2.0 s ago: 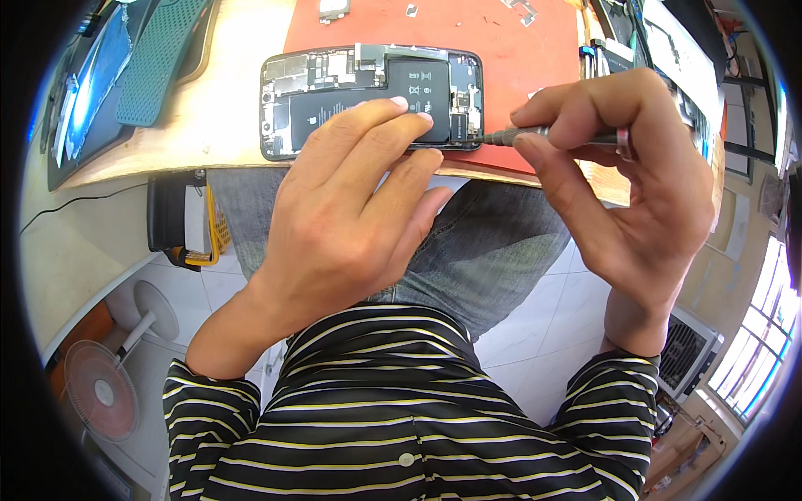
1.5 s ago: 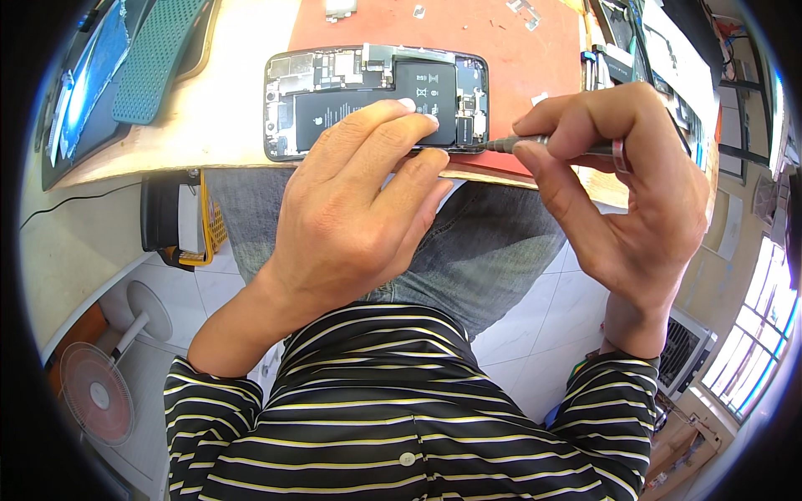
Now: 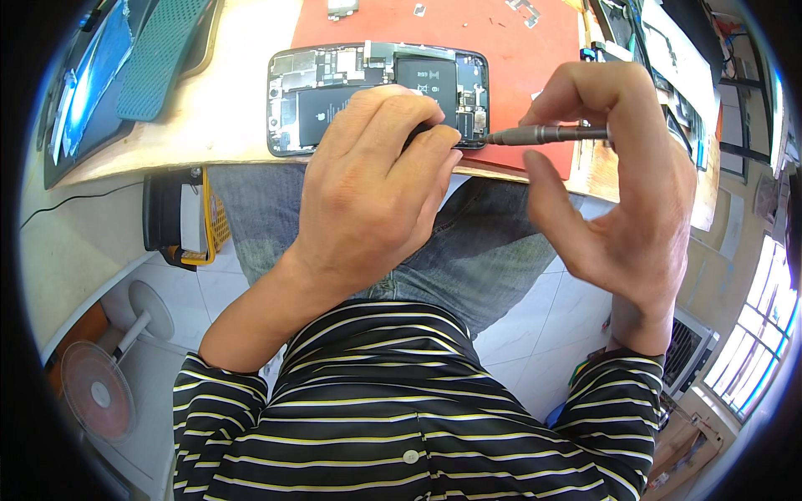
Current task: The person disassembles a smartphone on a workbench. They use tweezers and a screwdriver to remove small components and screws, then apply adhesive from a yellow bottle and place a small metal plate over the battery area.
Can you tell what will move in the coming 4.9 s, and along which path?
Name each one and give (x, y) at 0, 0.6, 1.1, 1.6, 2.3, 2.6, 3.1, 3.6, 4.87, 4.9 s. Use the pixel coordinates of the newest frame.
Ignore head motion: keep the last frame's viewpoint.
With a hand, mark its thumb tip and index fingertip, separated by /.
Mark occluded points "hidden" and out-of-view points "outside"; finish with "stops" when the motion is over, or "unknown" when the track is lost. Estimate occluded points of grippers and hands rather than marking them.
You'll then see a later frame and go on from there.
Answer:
precision screwdriver: (554, 134) (555, 138) (552, 136) (556, 146) (569, 125) (557, 122) (553, 115) (571, 125) (582, 134) (582, 135)
left hand: (443, 158)/(446, 135) (439, 156)/(447, 137) (440, 156)/(448, 137) (440, 156)/(445, 135) (441, 155)/(448, 138) (440, 154)/(447, 139) (443, 154)/(444, 140) (443, 149)/(454, 127) (420, 4)/outside (416, 3)/outside
right hand: (543, 149)/(549, 108) (542, 144)/(557, 111) (538, 142)/(555, 110) (540, 155)/(539, 115) (565, 140)/(589, 110) (553, 131)/(566, 104) (544, 125)/(553, 87) (563, 133)/(587, 99) (561, 140)/(588, 114) (563, 137)/(590, 112)

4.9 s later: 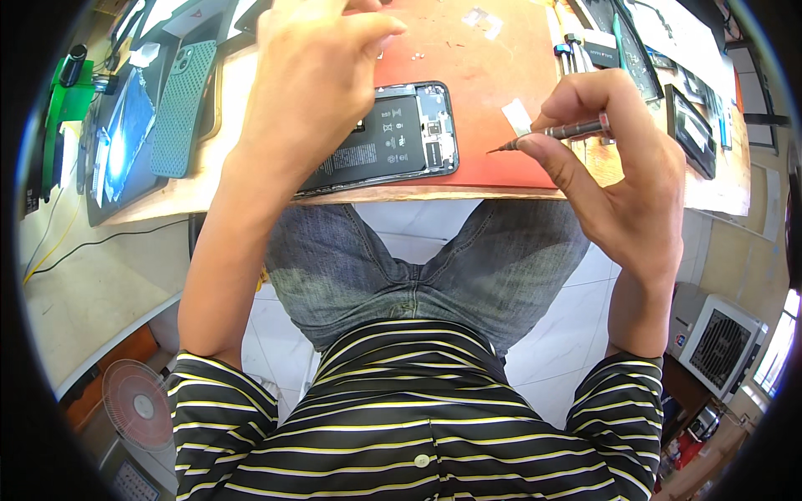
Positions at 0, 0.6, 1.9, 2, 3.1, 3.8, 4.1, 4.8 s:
precision screwdriver: (551, 134) (528, 131) (516, 139) (510, 135) hidden (497, 130) (541, 76) (483, 12)
small black and silver phone module: (433, 147) (433, 147) (436, 147) (438, 148) (444, 146) (442, 148) (463, 100) (416, 40)
left hand: (379, 41)/(394, 27) (398, 190)/(409, 162) (366, 166)/(418, 127) (367, 167)/(418, 126) (375, 161)/(428, 124) (376, 163)/(428, 125) (383, 165)/(429, 128) (386, 169)/(431, 127)
right hand: (534, 141)/(554, 108) (519, 137)/(527, 109) (477, 147)/(473, 136) (469, 148)/(472, 138) (468, 134)/(454, 98) (458, 137)/(463, 129) (476, 80)/(492, 83) (439, 25)/(448, 28)

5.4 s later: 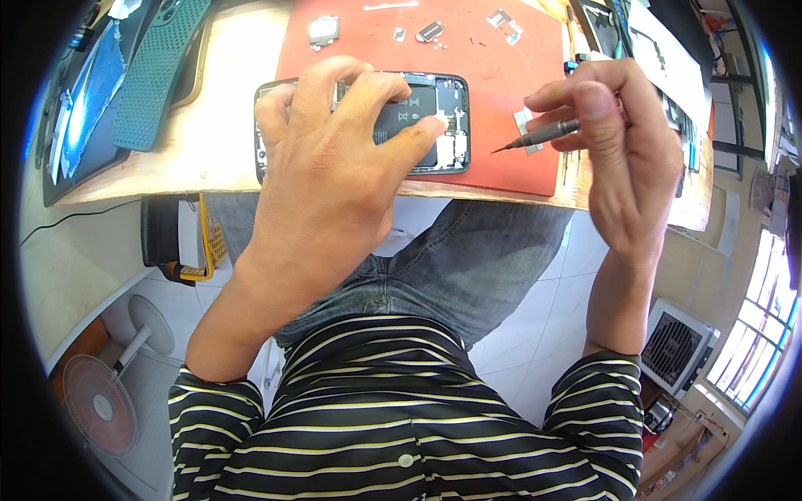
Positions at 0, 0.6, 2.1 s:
precision screwdriver: (558, 130) (555, 153) (551, 149)
left hand: (379, 158)/(428, 124) (408, 161)/(435, 132) (419, 164)/(444, 137)
right hand: (579, 72)/(563, 77) (536, 147)/(567, 132) (543, 164)/(542, 120)

